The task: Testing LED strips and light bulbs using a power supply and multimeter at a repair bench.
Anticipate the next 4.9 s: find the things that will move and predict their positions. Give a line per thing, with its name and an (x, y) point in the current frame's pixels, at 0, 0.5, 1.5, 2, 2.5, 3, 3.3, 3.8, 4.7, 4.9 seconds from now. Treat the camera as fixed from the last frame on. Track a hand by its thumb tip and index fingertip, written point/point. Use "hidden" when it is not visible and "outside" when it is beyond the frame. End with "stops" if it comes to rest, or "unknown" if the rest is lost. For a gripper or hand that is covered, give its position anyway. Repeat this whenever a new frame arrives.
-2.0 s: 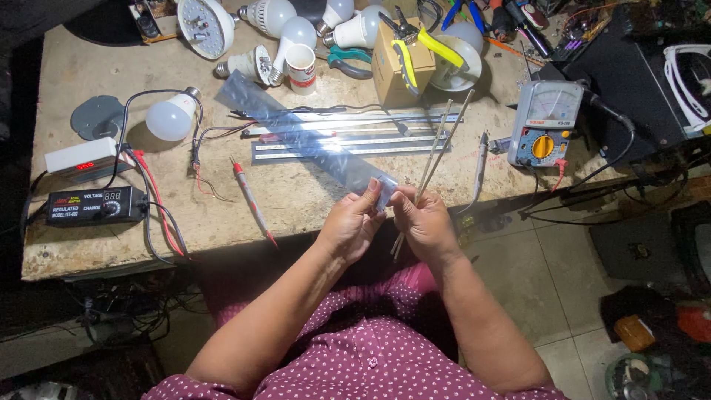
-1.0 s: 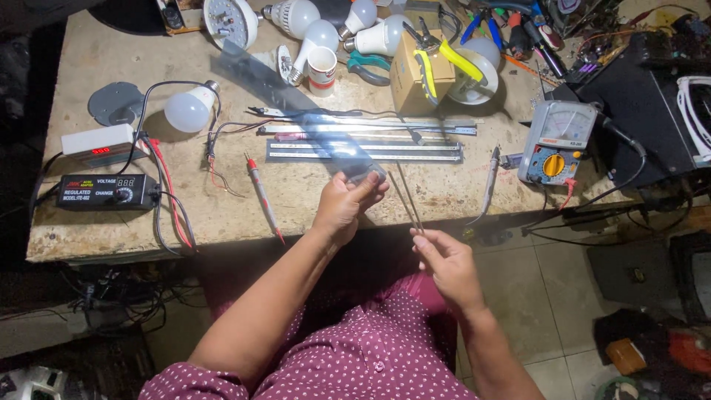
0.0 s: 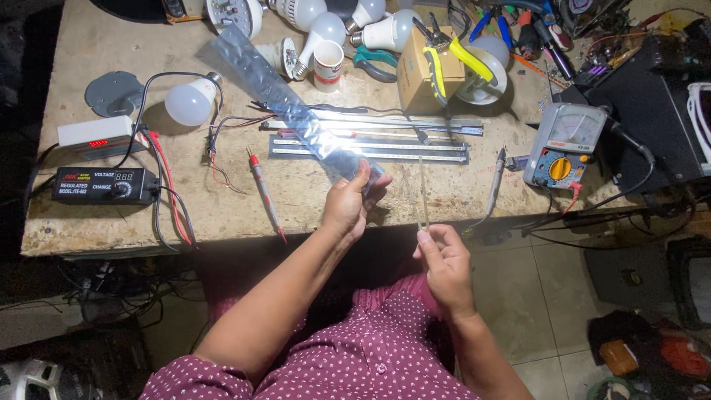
long grey anti-static sleeve: (291, 109) (293, 117) (280, 118) (293, 105) (289, 107) (286, 110) (289, 108) stops
pair of thin LED strips: (423, 211) (405, 188) (399, 182) (397, 172) (397, 175) (394, 175) (392, 182) stops
left hand: (365, 155)/(375, 173) (356, 157)/(368, 191) (373, 185)/(353, 179) (362, 177)/(358, 171) (359, 170)/(361, 170) (352, 174)/(359, 175) (354, 180)/(359, 183) (362, 185)/(360, 184) (363, 186)/(362, 184) (366, 194)/(364, 183)
right hand: (423, 233)/(419, 229) (376, 188)/(375, 185) (371, 172)/(368, 172) (365, 179)/(364, 170) (363, 178)/(359, 167) (360, 180)/(360, 171) (354, 189)/(355, 182) (362, 187)/(362, 184) stops

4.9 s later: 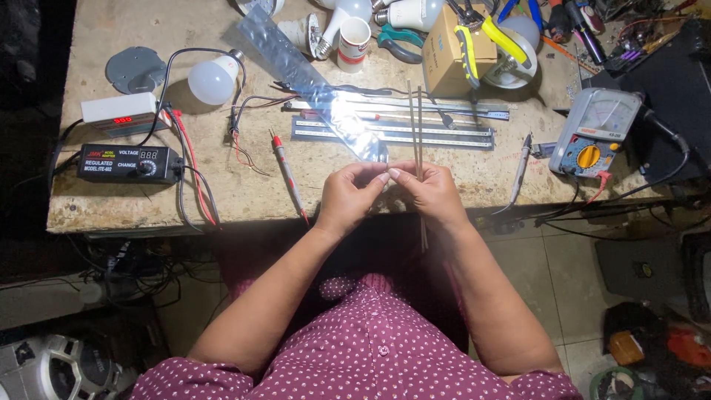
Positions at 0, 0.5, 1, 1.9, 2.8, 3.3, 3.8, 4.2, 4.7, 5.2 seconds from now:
long grey anti-static sleeve: (314, 89) (314, 89) (314, 88) (325, 96) (332, 95) (326, 79) (347, 95) (334, 82) (357, 97) (348, 110)
pair of thin LED strips: (419, 167) (419, 168) (413, 165) (420, 176) (439, 224) (415, 176) (369, 120) (378, 121) (368, 109) (353, 118)
left hand: (387, 176)/(385, 165) (382, 176)/(385, 164) (384, 179)/(385, 167) (392, 185)/(389, 172) (399, 189)/(409, 176) (390, 168)/(401, 150) (413, 186)/(424, 168) (398, 167)/(408, 143) (419, 184)/(433, 161) (397, 203)/(411, 183)
right hand: (387, 172)/(388, 166) (390, 171)/(391, 165) (388, 174)/(386, 169) (406, 183)/(404, 180) (437, 231)/(435, 219) (441, 221)/(459, 171) (423, 200)/(417, 187) (436, 198)/(434, 179) (428, 185)/(421, 169) (402, 201)/(402, 190)

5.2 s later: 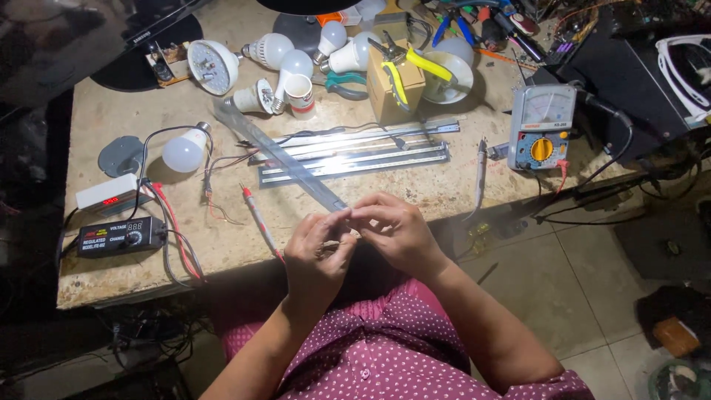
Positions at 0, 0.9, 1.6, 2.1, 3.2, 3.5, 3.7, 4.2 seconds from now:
long grey anti-static sleeve: (283, 159) (266, 146) (265, 133) (255, 135) (241, 122) (238, 126) stops
pair of thin LED strips: (289, 164) (274, 152) (274, 137) (264, 138) (249, 128) stops
long shiny anti-static sleeve: (354, 166) (354, 166) (396, 172) (349, 158) stops
pair of white LED strips: (354, 166) (348, 169) (416, 167) (331, 149) (351, 173) (341, 170) (345, 179) (379, 209)
left hand: (345, 231)/(351, 211) (325, 209)/(326, 190) (337, 182)/(340, 166) (322, 187)/(322, 166) (324, 184)/(321, 175) (321, 185)/(315, 165) (321, 186)/(316, 177) (312, 180)/(297, 152)
right hand: (353, 228)/(349, 218) (396, 171)/(397, 162) (474, 221)/(472, 206) (384, 195)/(385, 192) (402, 213)/(401, 215) (405, 208)/(396, 217) (408, 212)/(398, 220) (435, 261)/(429, 251)

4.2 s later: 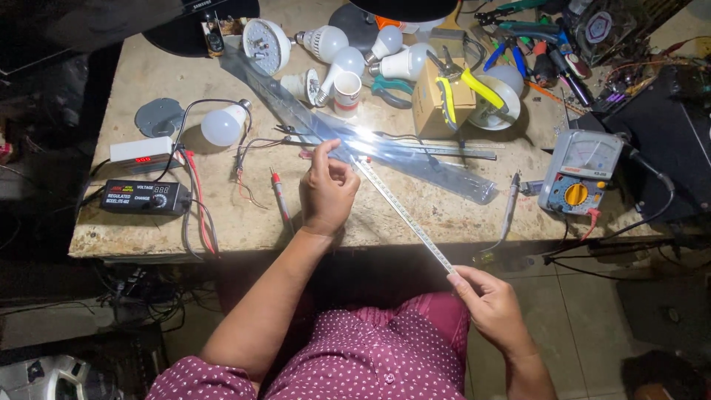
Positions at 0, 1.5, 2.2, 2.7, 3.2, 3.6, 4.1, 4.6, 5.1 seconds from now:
long grey anti-static sleeve: (287, 108) (287, 110) (318, 126) (324, 165) (303, 151) (326, 167) (322, 172) (315, 186) (351, 169)
long shiny anti-static sleeve: (409, 160) (409, 160) (409, 160) (409, 160) (409, 160) (409, 160) (409, 160) (409, 160) (395, 153)
pair of white LED strips: (405, 217) (405, 213) (359, 172) (341, 190) (358, 201) (339, 178) (331, 178) (313, 184) (350, 170)
left hand: (346, 175)/(338, 144) (352, 181)/(348, 159) (409, 222)/(402, 194) (381, 182)/(382, 191) (354, 161)/(366, 169) (375, 184)/(382, 185) (373, 199)/(377, 198) (357, 210)/(356, 210) (382, 212)/(372, 203)
right hand: (453, 280)/(447, 269) (453, 269)/(457, 248) (423, 237)/(427, 223) (406, 255)/(415, 246) (439, 273)/(440, 255) (410, 253)/(413, 244) (391, 252)/(401, 240) (417, 213)/(423, 199) (423, 179)/(434, 154)

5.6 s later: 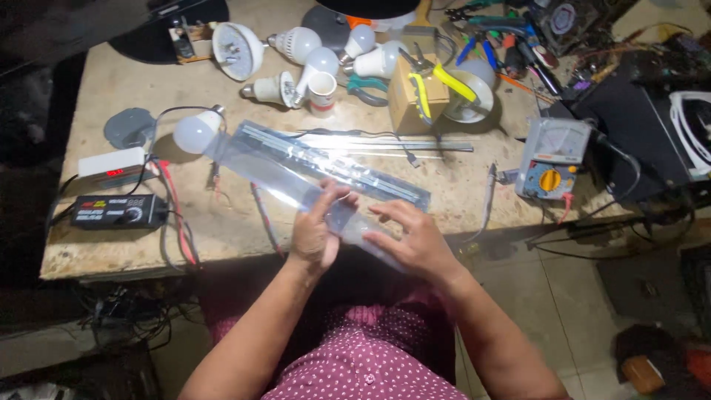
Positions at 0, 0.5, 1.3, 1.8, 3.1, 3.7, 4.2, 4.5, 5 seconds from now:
long shiny anti-static sleeve: (311, 202) (280, 216) (292, 216) (320, 202) (307, 165) (314, 171) (299, 169) (282, 156) (287, 146)
bunch of wired LED strips: (375, 143) (367, 145) (354, 144) (370, 146) (362, 154) (335, 161) (311, 155) (307, 160) (334, 160)
thin white LED strip: hidden hidden (377, 135) (358, 154) (381, 163) stops
left hand: (341, 188)/(334, 182) (296, 199)/(297, 198) (309, 198)/(307, 198) (337, 180)/(332, 180) (314, 131)/(308, 139) (310, 152)/(327, 151) (296, 161)/(318, 155) (289, 157)/(296, 155) (310, 153)/(310, 150)
right hand: (367, 236)/(367, 208) (426, 159)/(428, 155) (415, 161)/(417, 152) (416, 159)/(416, 150) (436, 206)/(431, 192) (400, 227)/(392, 214) (374, 236)/(364, 212) (377, 241)/(368, 219) (393, 242)/(380, 225)

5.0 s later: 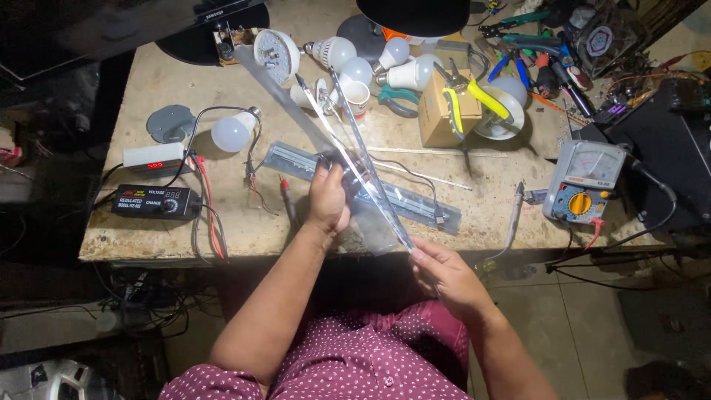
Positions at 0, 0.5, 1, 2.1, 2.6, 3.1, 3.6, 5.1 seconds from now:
long shiny anti-static sleeve: (317, 150) (296, 137) (313, 163) (218, 162) (240, 181) (252, 184) (293, 169) (314, 184)
bunch of wired LED strips: (361, 167) (372, 136) (346, 171) (250, 158) (263, 177) (275, 180) (323, 184) (310, 151)
thin white LED strip: (413, 174) (413, 174) (413, 174) (413, 174) (405, 166) (395, 166) (352, 165) (365, 207)
left hand: (338, 158)/(337, 155) (299, 145)/(304, 146) (336, 155)/(350, 154) (247, 164)/(278, 152) (262, 171)/(277, 168) (272, 171)/(287, 171) (316, 171)/(329, 167) (328, 171)/(348, 159)
right hand: (415, 251)/(403, 234) (414, 237)/(400, 218) (390, 247)/(374, 244) (429, 177)/(423, 168) (418, 177)/(415, 169) (416, 177)/(423, 177) (385, 201)/(376, 193) (465, 234)/(439, 218)

